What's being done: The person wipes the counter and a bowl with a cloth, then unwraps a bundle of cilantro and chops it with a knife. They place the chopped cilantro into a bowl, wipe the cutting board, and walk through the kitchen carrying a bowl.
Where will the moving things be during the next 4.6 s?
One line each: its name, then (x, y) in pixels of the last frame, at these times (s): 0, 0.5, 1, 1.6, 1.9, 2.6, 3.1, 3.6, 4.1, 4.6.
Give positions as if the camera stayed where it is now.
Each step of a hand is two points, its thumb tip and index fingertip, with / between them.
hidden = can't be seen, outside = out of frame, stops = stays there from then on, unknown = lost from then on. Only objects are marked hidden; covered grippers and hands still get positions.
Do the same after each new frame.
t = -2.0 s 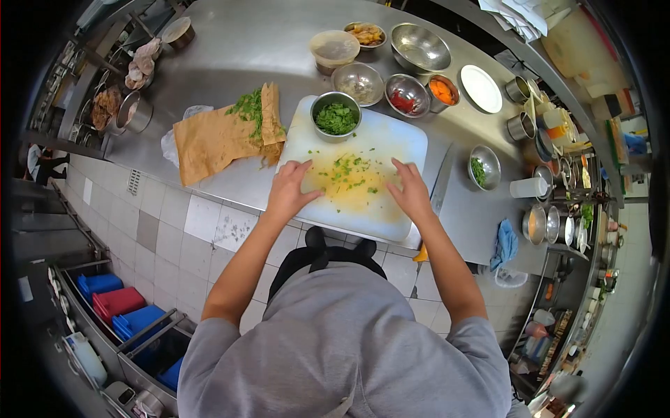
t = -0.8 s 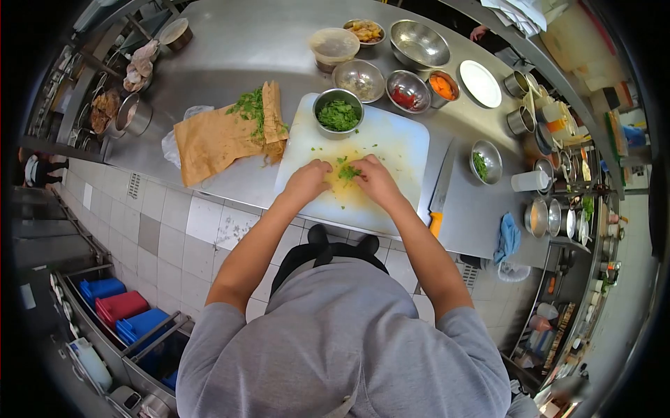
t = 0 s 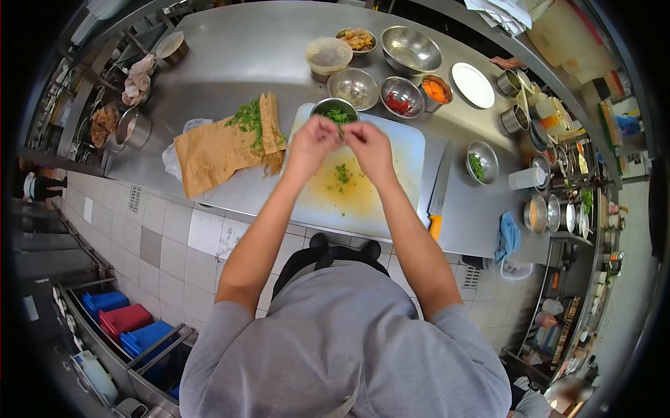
steel cup of chopped cilantro: (335, 113) (334, 121) (456, 197) (488, 202) (488, 194) (483, 221) (479, 219) (491, 225) (571, 249) (604, 198)
small steel bowl: (482, 163) (482, 163) (479, 160) (493, 180) (505, 167) (490, 188) stops
blue cloth: (508, 236) (508, 236) (508, 236) (508, 236) (508, 236) (508, 236) (508, 236) (508, 236) (503, 237) (481, 220)
left hand: (336, 138)/(335, 131) (315, 128)/(309, 129) (434, 187)/(432, 188) (472, 190)/(468, 190) (470, 191)/(468, 190) (464, 210)/(461, 210) (461, 212)/(457, 211) (474, 217)/(470, 215) (523, 253)/(524, 242) (507, 221)/(504, 214)
right hand: (345, 136)/(345, 129) (460, 175)/(466, 170) (485, 177)/(480, 174) (511, 196)/(519, 176) (519, 182)/(519, 177) (498, 201)/(501, 190) (491, 188)/(491, 185) (502, 244)/(506, 230) (564, 265)/(570, 263) (599, 201)/(600, 204)

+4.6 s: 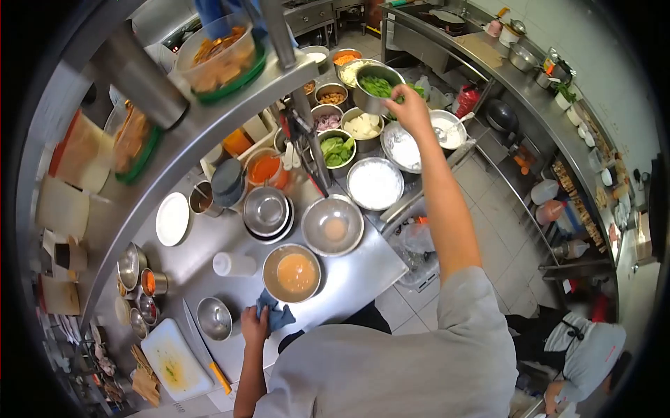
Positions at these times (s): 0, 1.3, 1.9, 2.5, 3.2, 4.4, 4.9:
steel cup of chopped cilantro: (378, 89) (324, 73) hidden hidden hidden hidden hidden
blue cloth: (274, 312) (271, 321) (284, 310) (173, 330) (202, 387) (183, 398) (198, 390)
left hand: (268, 313)/(259, 310) (284, 327)/(268, 310) (275, 331)/(258, 327) outside outside outside outside
right hand: (383, 103)/(395, 98) (331, 72)/(330, 68) (308, 264)/(296, 266) (172, 375)/(155, 357) (188, 403)/(178, 400) (174, 416)/(166, 414) (191, 409)/(184, 408)

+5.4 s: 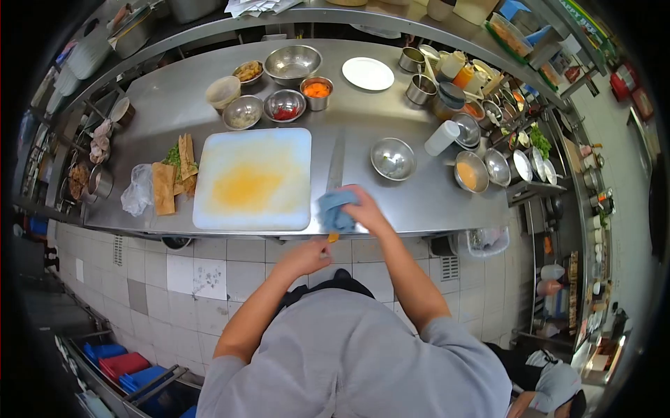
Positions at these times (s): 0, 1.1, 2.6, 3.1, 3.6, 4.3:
small steel bowl: (393, 159) (393, 159) (395, 172) (421, 210) (376, 162) (372, 153)
blue cloth: (337, 210) (346, 118) (405, 159) (404, 216) (438, 222) (450, 216)
knife with orange handle: (335, 183) (256, 254) (325, 168) stops
left hand: (331, 256)/(324, 248) (274, 322)/(262, 312) (385, 170)/(379, 170) (407, 189)/(417, 183) (358, 162)/(354, 166) (284, 235)/(286, 237)
right hand: (343, 207)/(339, 193) (347, 122)/(349, 109) (407, 172)/(417, 156) (396, 236)/(392, 225) (444, 209)/(444, 205) (454, 220)/(454, 213)

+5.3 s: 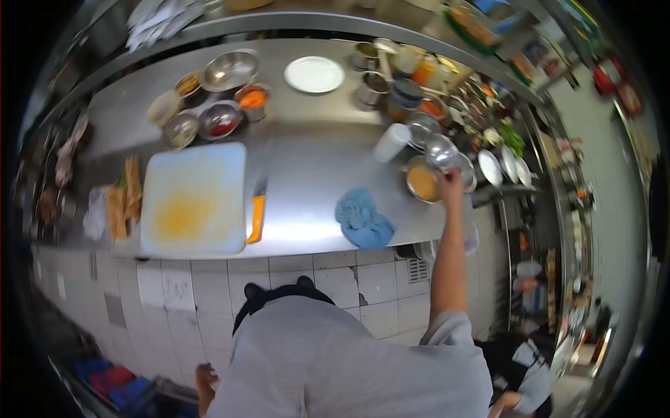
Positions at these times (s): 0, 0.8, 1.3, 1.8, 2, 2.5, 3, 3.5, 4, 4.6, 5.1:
cilantro bundle in brown paper: (124, 199) (124, 199) (115, 197) (109, 205) (117, 204) stops
left hand: (216, 367)/(210, 360) (122, 247)/(112, 242) (87, 210)/(88, 207) (95, 203)/(95, 197) (118, 217)/(116, 212) (114, 208)/(112, 200) (117, 203)/(115, 195) (111, 194)/(110, 184) (108, 195)/(106, 184) (111, 210)/(109, 200) (111, 214)/(110, 205)
right hand: (439, 172)/(446, 174) (181, 200)/(182, 185) (134, 180)/(124, 177) (124, 220)/(116, 210) (128, 224)/(119, 217) (132, 226)/(126, 220) (127, 222)/(125, 218) (114, 205)/(112, 205) (118, 201)/(117, 201) (127, 207)/(126, 203) (129, 193)/(128, 193)

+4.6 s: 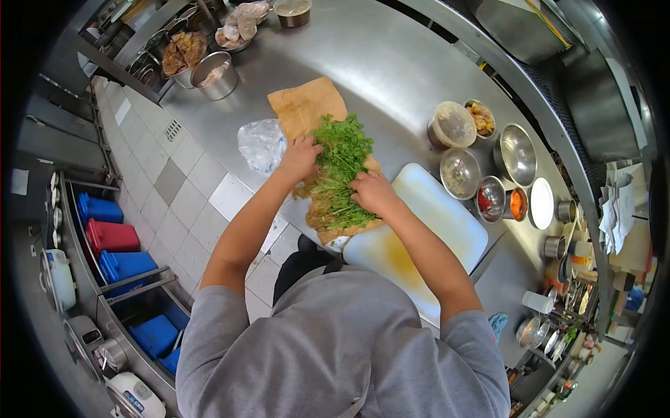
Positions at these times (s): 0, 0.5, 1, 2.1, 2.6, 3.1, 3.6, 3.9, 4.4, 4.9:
left hand: (314, 166)/(320, 152) (314, 174)/(320, 161) (340, 153)/(338, 148) (329, 154)/(330, 145) (329, 188)/(325, 180) (334, 199)/(331, 192) (335, 226)/(345, 207) (343, 241)/(343, 219) (322, 208)/(327, 192) (336, 224)/(337, 212)
right hand: (355, 195)/(353, 186) (366, 180)/(361, 175) (351, 186)/(348, 181) (338, 203)/(330, 199) (365, 199)/(358, 196) (370, 238)/(364, 223) (370, 235)/(369, 232) (362, 229)/(361, 227) (354, 198)/(352, 189) (354, 214)/(351, 209)

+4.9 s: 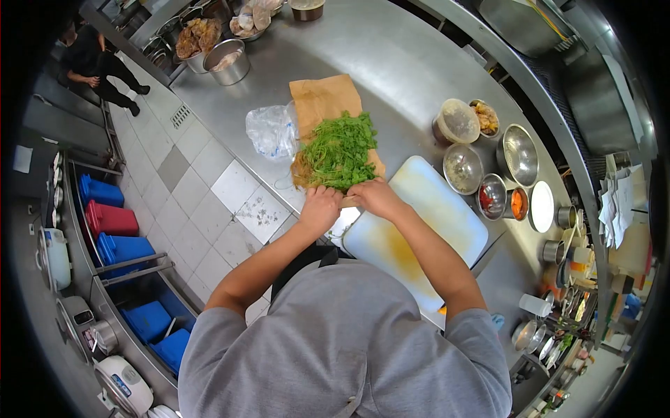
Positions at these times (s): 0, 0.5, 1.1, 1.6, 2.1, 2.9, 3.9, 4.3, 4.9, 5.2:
cilantro bundle in brown paper: (335, 144) (335, 140) (332, 138) (329, 137) (336, 137) (331, 122) (341, 129) (365, 137) (370, 156) (353, 126)
left hand: (339, 210)/(340, 198) (340, 200)/(337, 183) (333, 186)/(333, 175) (336, 186)/(338, 167) (343, 183)/(343, 166) (334, 142)/(337, 124) (349, 156)/(347, 125) (378, 139)/(373, 130) (298, 121)/(290, 104) (293, 122)/(304, 105)
right hand: (357, 201)/(354, 196) (353, 199)/(351, 189) (351, 191)/(349, 175) (350, 178)/(349, 165) (357, 170)/(353, 158) (355, 135)/(356, 118) (369, 117)/(383, 102) (377, 144)/(383, 138) (385, 142)/(388, 137) (368, 120)/(381, 116)

